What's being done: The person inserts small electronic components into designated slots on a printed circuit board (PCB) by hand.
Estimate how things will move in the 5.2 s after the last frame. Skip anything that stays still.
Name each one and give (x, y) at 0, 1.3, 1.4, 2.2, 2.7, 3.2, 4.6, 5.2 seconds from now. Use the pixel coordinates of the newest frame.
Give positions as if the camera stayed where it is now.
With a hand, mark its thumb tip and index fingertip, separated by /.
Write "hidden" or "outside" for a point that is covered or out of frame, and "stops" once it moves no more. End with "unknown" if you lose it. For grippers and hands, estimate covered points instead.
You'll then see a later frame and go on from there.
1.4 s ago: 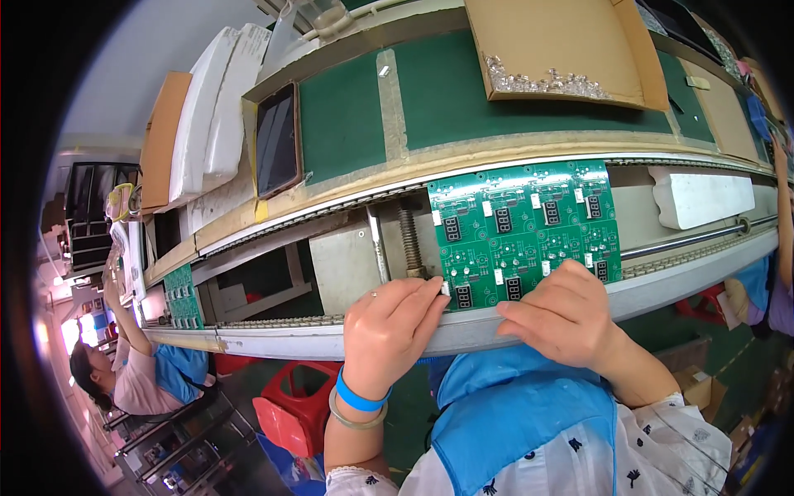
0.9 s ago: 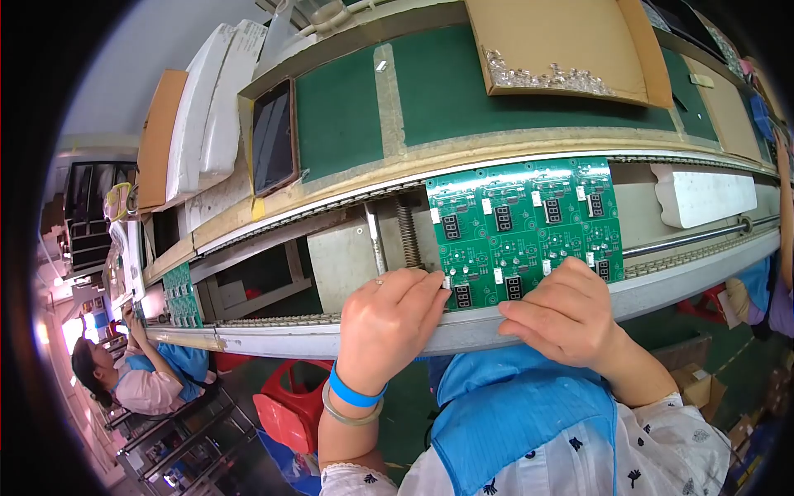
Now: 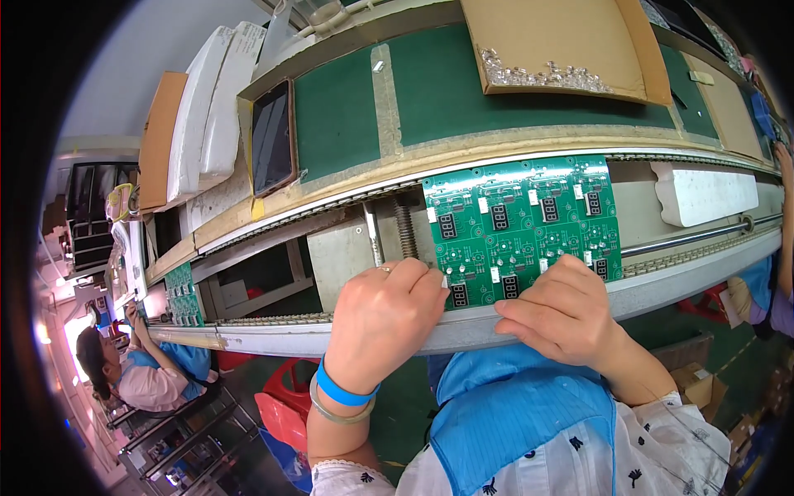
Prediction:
green circuit board panel: (522, 228) (682, 248) (723, 261) (785, 220) (793, 221) hidden hidden hidden
green circuit board panel: (184, 295) (184, 295) (184, 295) (184, 295) (184, 295) (184, 295) (224, 274) (285, 264)
left hand: (437, 294)/(434, 283) (361, 276)/(361, 275) (360, 273)/(360, 273) (371, 264)/(360, 259) (380, 265)/(371, 266) (345, 281)/(343, 276) (176, 313)/(187, 301) (213, 312)/(226, 293)
right hand: (500, 327)/(507, 309) (468, 324)/(491, 291) (501, 307)/(528, 281) (722, 188)/(725, 202) (644, 194)/(650, 203) (490, 256)/(508, 243) (501, 246)/(515, 239) (501, 257)/(512, 247)

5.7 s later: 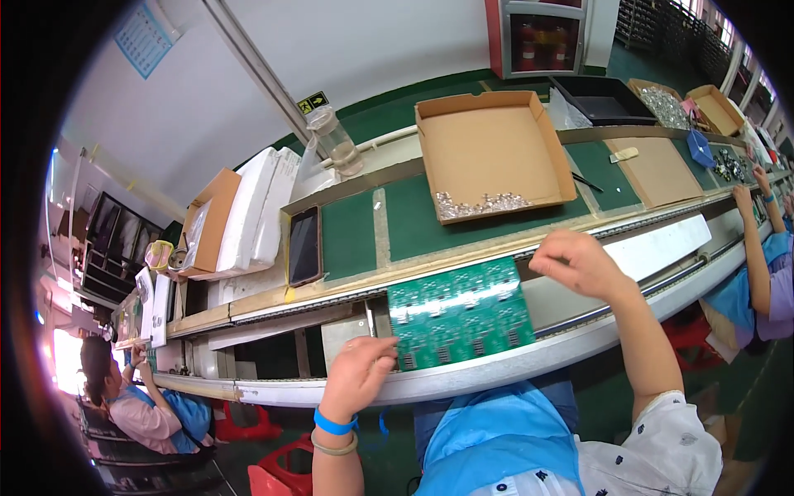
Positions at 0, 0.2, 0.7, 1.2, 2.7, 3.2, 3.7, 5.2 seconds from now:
green circuit board panel: (459, 314) (502, 310) stops
shallow cardboard tray of clear LEDs: (493, 156) (493, 156) (496, 155) (483, 139) (514, 161) stops
left hand: (391, 359)/(394, 341) (439, 330)/(436, 311) (442, 195)/(424, 191) (432, 188)/(423, 174) (472, 205)/(474, 199) (480, 200)/(479, 198) (443, 266)/(443, 260) (428, 282)/(427, 282)
right hand: (535, 268)/(537, 265) (540, 219)/(541, 215) (503, 201)/(507, 202) (506, 185)/(503, 182) (494, 189)/(489, 186) (521, 192)/(515, 184) (480, 257)/(474, 252) (461, 288)/(460, 286)

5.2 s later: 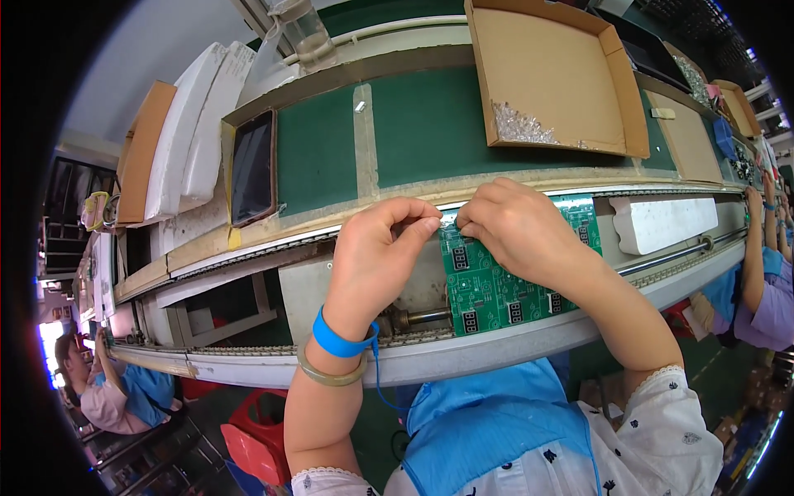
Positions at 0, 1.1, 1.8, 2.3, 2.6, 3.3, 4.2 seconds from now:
left hand: (433, 221)/(429, 218) (439, 232)/(436, 228) (444, 236)/(443, 232) (441, 237)/(442, 229) (439, 239)/(446, 230) (437, 239)/(440, 231) (454, 180)/(446, 176)
right hand: (477, 230)/(474, 227) (489, 198)/(492, 195) (521, 159)/(520, 150) (526, 110)/(522, 108) (510, 100)/(512, 98) (507, 99)/(510, 97) (503, 117)/(499, 107)

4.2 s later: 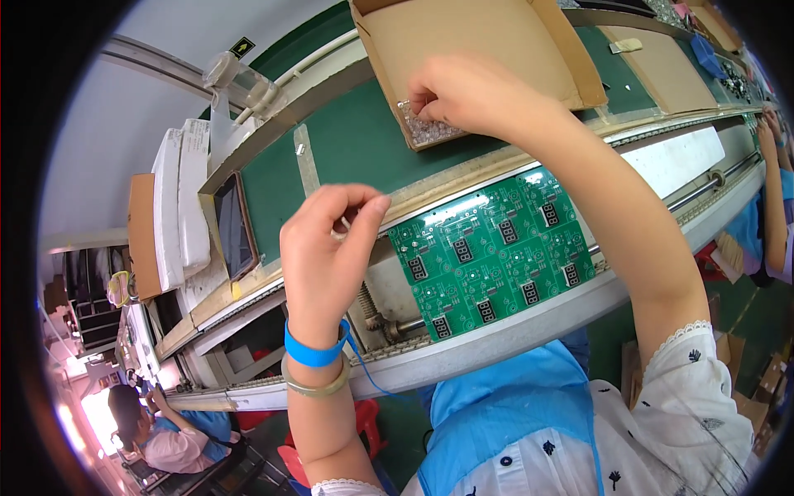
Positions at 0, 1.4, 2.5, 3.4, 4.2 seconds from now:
left hand: (380, 202)/(373, 199) (446, 101)/(440, 87) (412, 209)/(412, 202) (434, 224)/(429, 222) (442, 227)/(435, 226)
right hand: (432, 111)/(426, 102) (475, 215)/(462, 202) (468, 220)/(454, 208) (454, 101)/(451, 92) (440, 103)/(440, 93)

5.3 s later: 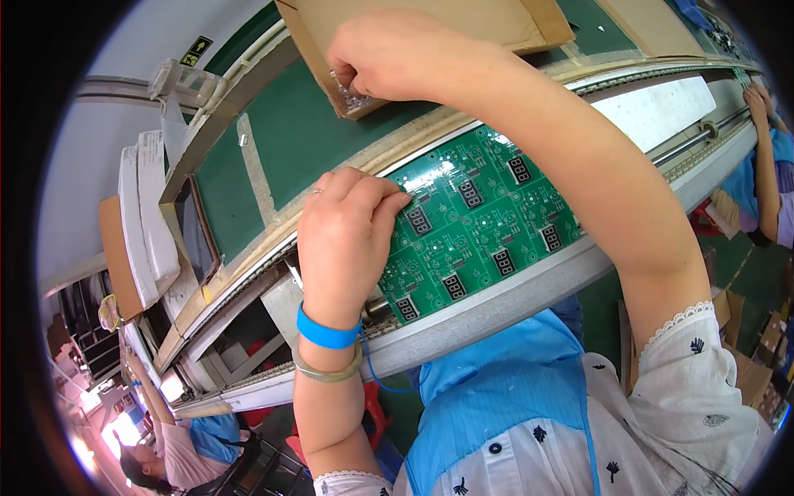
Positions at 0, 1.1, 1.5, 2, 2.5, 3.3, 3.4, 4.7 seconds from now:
left hand: (397, 201)/(389, 197) (387, 202)/(386, 196) (393, 203)/(389, 198) (399, 202)/(392, 199) (395, 204)/(393, 199) (395, 206)/(392, 200) (394, 206)/(391, 200) (392, 65)/(385, 60)
right hand: (357, 81)/(359, 73) (369, 84)/(362, 82) (370, 83)/(363, 83) (368, 70)/(365, 64) (455, 126)/(443, 119) (471, 164)/(458, 152) (469, 163)/(458, 152) (468, 163)/(449, 152)

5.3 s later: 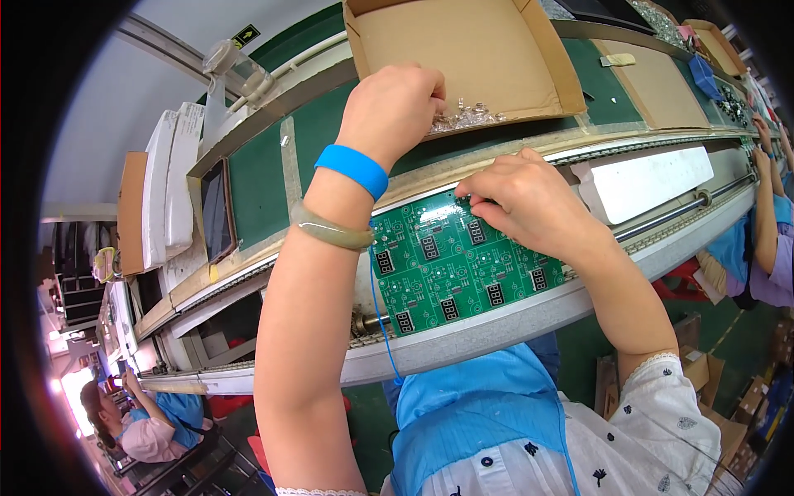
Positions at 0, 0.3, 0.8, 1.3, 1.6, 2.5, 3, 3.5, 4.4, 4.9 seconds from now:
left hand: (437, 102)/(432, 97) (437, 89)/(428, 85) (452, 180)/(460, 172) (441, 201)/(444, 195) (449, 203)/(448, 196) (455, 212)/(450, 208) (461, 213)/(454, 209) (461, 214)/(455, 210) (449, 117)/(440, 119) (477, 102)/(466, 91)
right hand: (478, 209)/(468, 194) (482, 192)/(475, 176) (471, 98)/(472, 88) (463, 111)/(463, 106) (460, 95)/(463, 91) (479, 51)/(466, 46) (531, 164)/(515, 156) (529, 185)/(518, 174) (527, 197)/(521, 188) (522, 199)/(517, 189)

